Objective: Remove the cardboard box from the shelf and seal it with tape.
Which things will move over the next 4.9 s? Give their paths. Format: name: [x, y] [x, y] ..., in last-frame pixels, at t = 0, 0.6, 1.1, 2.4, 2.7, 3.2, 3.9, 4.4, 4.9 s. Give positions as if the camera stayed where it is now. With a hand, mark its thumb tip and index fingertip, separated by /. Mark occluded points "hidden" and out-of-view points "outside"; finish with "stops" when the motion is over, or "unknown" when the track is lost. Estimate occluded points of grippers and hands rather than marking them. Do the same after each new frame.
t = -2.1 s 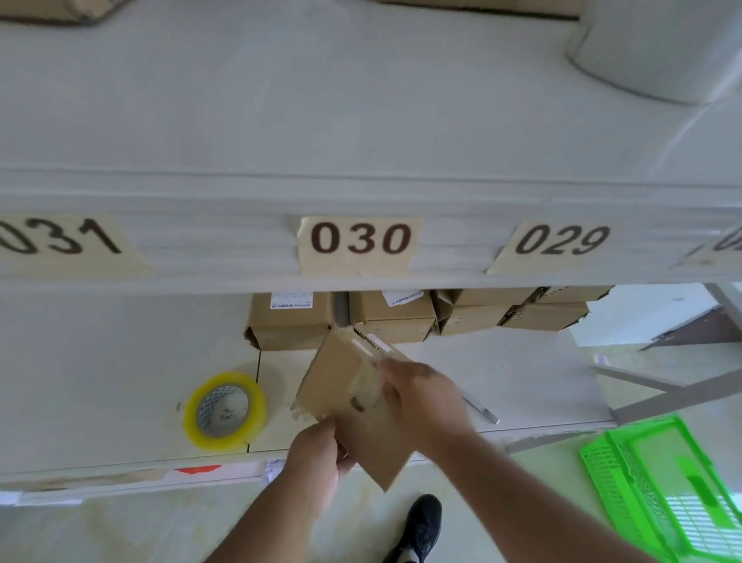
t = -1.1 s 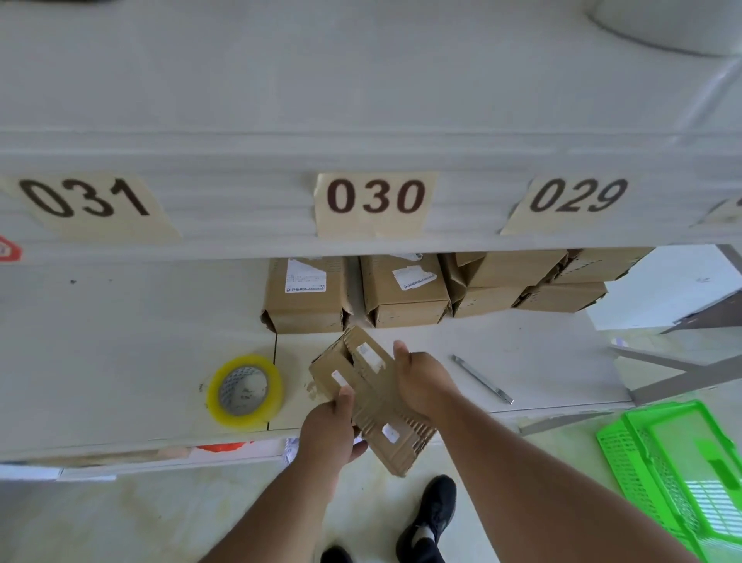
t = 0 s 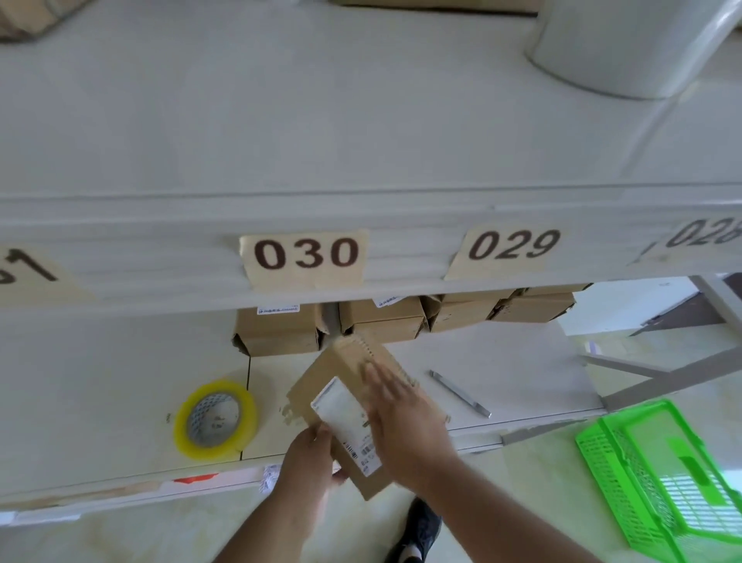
small cardboard box: [357, 412] [369, 399] [381, 410] [359, 404] stops
yellow tape roll: [216, 419] [216, 419] [216, 419] [265, 424] [285, 430] [306, 459] [331, 442] [406, 431] [502, 368]
left hand: [328, 433]/[341, 434] [336, 383]/[322, 369] [334, 382]/[323, 375] [237, 482]/[239, 465] [216, 480]/[230, 426] [239, 495]/[228, 499] [241, 468]/[239, 456] [250, 420]/[263, 430] [246, 394]/[253, 412]
right hand: [374, 390]/[367, 352] [365, 382]/[387, 348] [421, 455]/[431, 441] [216, 502]/[228, 485] [246, 534]/[295, 519] outside [271, 504]/[346, 483] [340, 465]/[416, 433] [455, 353]/[508, 352]

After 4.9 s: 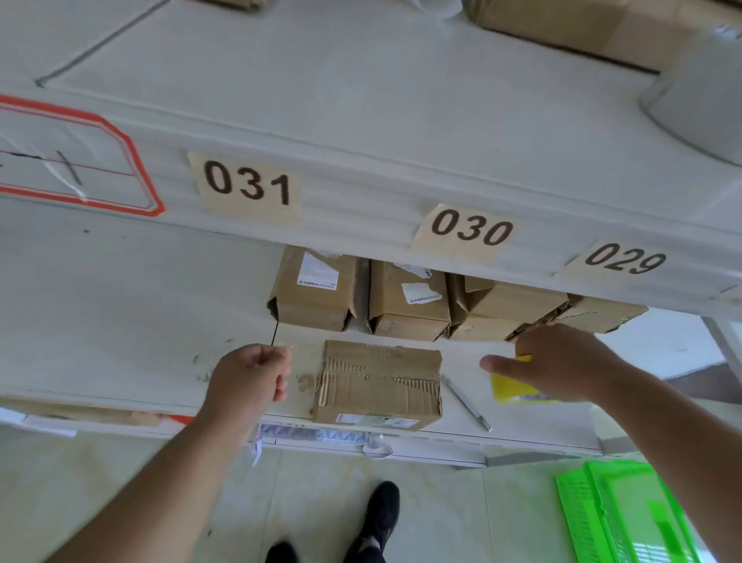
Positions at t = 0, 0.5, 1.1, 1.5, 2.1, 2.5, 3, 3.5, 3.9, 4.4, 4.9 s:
yellow tape roll: [524, 383] [524, 393] [519, 399] [510, 406] [495, 413] [492, 414] [493, 417] [492, 418] [491, 419] [503, 411] [418, 373]
left hand: [283, 351]/[286, 369] [297, 351]/[298, 377] [299, 357]/[299, 383] [302, 364]/[310, 377] [312, 370]/[322, 381] [285, 383]/[279, 370] [341, 388]/[328, 393] [342, 386]/[343, 373] [426, 431]/[429, 363] [446, 420]/[455, 339] [356, 400]/[351, 329]
right hand: [486, 358]/[531, 370] [470, 363]/[524, 381] [462, 370]/[513, 384] [454, 375]/[501, 390] [444, 377]/[488, 398] [441, 378]/[485, 397] [443, 379]/[486, 400] [442, 379]/[485, 401] [443, 382]/[485, 401] [457, 366]/[501, 394] [392, 344]/[425, 363]

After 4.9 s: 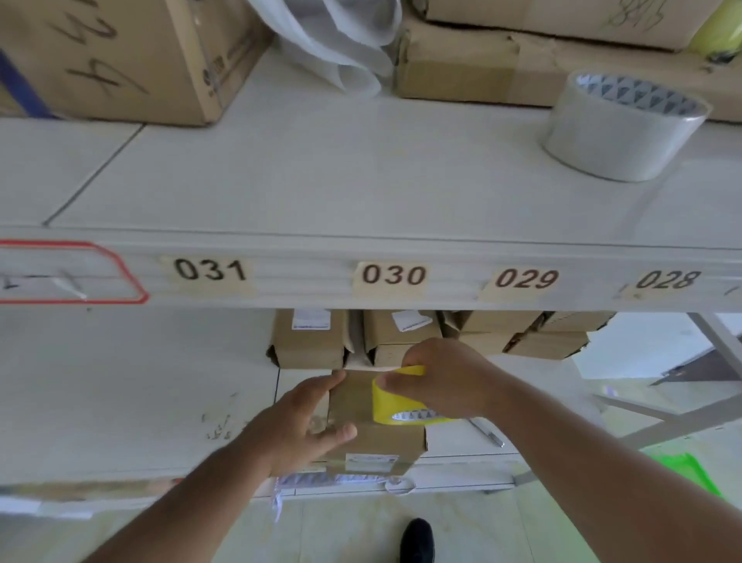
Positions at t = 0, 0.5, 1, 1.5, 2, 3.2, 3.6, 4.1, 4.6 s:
small cardboard box: [373, 425] [372, 422] [373, 420] [367, 420] [376, 451] [391, 434] [385, 433] [429, 403] [359, 430]
yellow tape roll: [412, 398] [500, 411] [483, 441] [486, 442] [400, 426] [496, 427] [494, 438] [514, 401] [393, 400]
left hand: [357, 435]/[343, 366] [352, 437]/[338, 370] [350, 441]/[341, 376] [422, 459]/[423, 385] [321, 458]/[309, 413] [376, 464]/[347, 389] [426, 470]/[405, 396] [452, 439]/[434, 359] [346, 431]/[329, 367]
right hand: [380, 374]/[416, 387] [442, 392]/[494, 394] [424, 412]/[473, 422] [421, 407]/[465, 411] [353, 412]/[392, 411] [447, 417]/[496, 419] [441, 419]/[489, 424] [465, 378]/[515, 387] [338, 377]/[389, 386]

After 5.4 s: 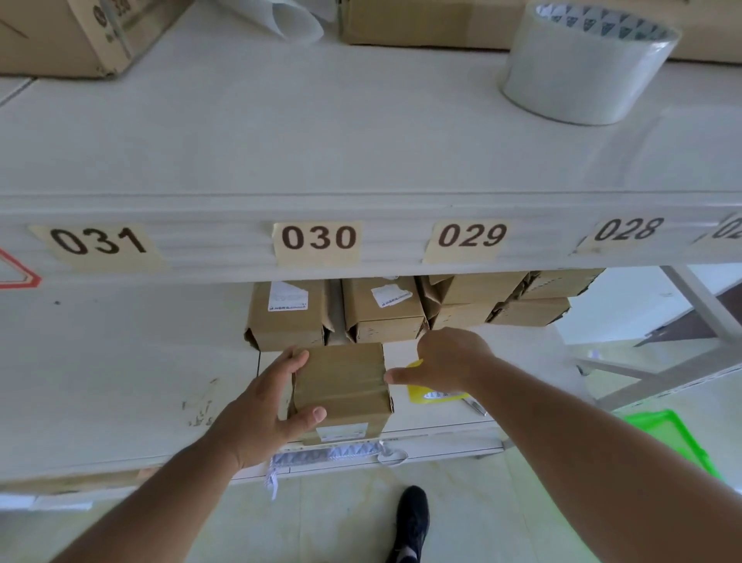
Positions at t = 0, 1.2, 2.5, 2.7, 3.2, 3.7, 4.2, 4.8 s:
small cardboard box: [341, 394] [343, 405] [371, 416] stops
yellow tape roll: [439, 385] [364, 381] [368, 403] [361, 403] [367, 401] [374, 396] [379, 408] [352, 412]
slim silver utility knife: [474, 405] [474, 405] [474, 405] [474, 405] [469, 394] [453, 381] [421, 376] [420, 373]
left hand: [323, 412]/[304, 347] [315, 426]/[305, 354] [404, 332]/[408, 360] [397, 342]/[392, 359] [370, 352]/[360, 388] [369, 355]/[369, 384] [375, 352]/[376, 370] [366, 358]/[388, 346]
right hand: [383, 373]/[437, 373] [337, 361]/[369, 369] [392, 344]/[356, 399] [404, 350]/[365, 403] [463, 407]/[464, 418] [461, 398]/[462, 393] [413, 388]/[421, 370] [412, 385]/[420, 373]

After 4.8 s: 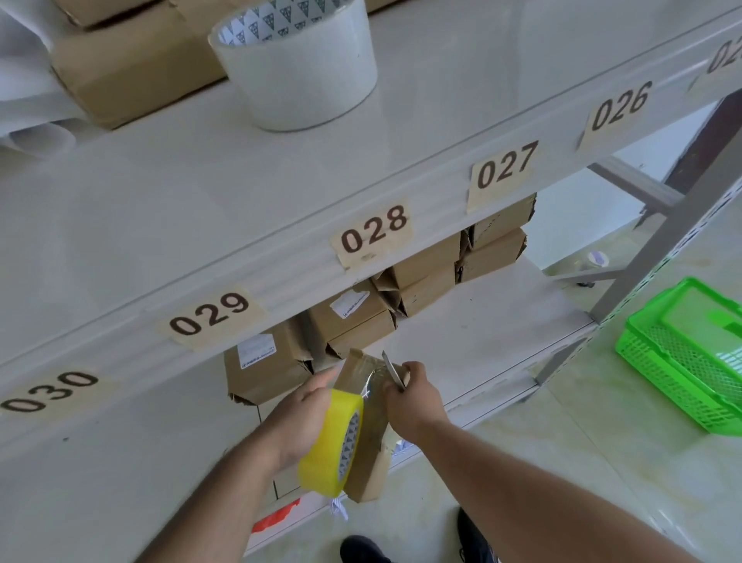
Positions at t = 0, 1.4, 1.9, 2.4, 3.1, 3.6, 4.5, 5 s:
small cardboard box: [369, 427] [369, 427] [369, 427] [370, 430] [367, 427] [360, 423] [332, 397] [332, 397]
yellow tape roll: [332, 443] [329, 458] [329, 458] [325, 459] [319, 456] [286, 461] [277, 508] [283, 538]
slim silver utility knife: [394, 371] [376, 404] [440, 345] [454, 355] stops
left hand: [326, 387]/[347, 363] [359, 402]/[358, 407] [359, 398]/[357, 404] [350, 400]/[352, 407] [330, 394]/[331, 405] [264, 407]/[278, 413] [243, 485]/[213, 441] [231, 483]/[188, 464]
right hand: [395, 383]/[402, 367] [393, 412]/[392, 415] [444, 344]/[447, 342] [342, 385]/[374, 371] [352, 378]/[382, 376] [375, 472]/[354, 418] [248, 485]/[288, 496] [239, 524]/[292, 513]

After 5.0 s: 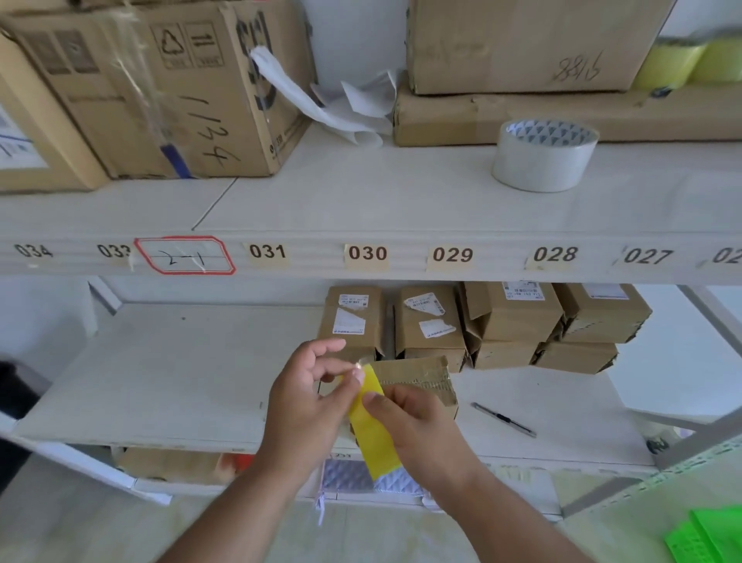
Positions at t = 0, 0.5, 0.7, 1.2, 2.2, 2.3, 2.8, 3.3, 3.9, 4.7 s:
yellow tape roll: [374, 423] [335, 448] [324, 468] [330, 462] [312, 454] [314, 452] [312, 448] [311, 447] [307, 452] [306, 421]
left hand: [358, 372]/[344, 344] [315, 372]/[299, 347] [296, 378]/[296, 362] [291, 405]/[310, 380] [288, 392]/[301, 363] [291, 388]/[303, 360] [298, 379]/[309, 344] [293, 376]/[309, 360] [293, 383]/[293, 397] [274, 388]/[313, 419]
right hand: [364, 391]/[375, 419] [321, 399]/[315, 377] [317, 416]/[303, 413] [335, 404]/[324, 395] [314, 406]/[304, 397] [317, 406]/[298, 399] [311, 404]/[293, 396] [308, 405]/[297, 395] [309, 419]/[300, 405] [312, 427]/[312, 385]

